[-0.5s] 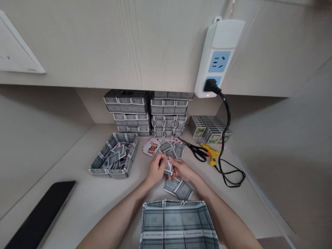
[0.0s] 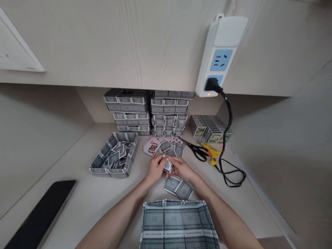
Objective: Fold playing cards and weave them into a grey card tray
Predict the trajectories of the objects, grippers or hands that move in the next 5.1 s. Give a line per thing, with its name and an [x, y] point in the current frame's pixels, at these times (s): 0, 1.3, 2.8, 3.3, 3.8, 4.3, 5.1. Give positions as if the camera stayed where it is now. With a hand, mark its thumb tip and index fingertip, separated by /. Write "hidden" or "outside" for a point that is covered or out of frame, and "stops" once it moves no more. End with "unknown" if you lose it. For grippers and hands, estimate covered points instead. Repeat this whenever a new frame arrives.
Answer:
folded grey-backed playing card: [168, 167] [166, 166] [169, 162] [177, 153] [172, 159] stops
folded grey-backed playing card: hidden hidden hidden [161, 149] [168, 157] [167, 158] [166, 159]
left hand: [167, 158]/[170, 158] [164, 156]/[165, 164] [165, 159]/[170, 155] [161, 155]/[159, 153] [170, 166]/[168, 166] [168, 167]/[167, 166] [168, 168]/[168, 167]
right hand: [170, 159]/[164, 160] [168, 160]/[164, 164] [171, 161]/[170, 160] [181, 150]/[176, 151] [174, 158]/[171, 152] [173, 158]/[170, 153] [171, 159]/[169, 154]

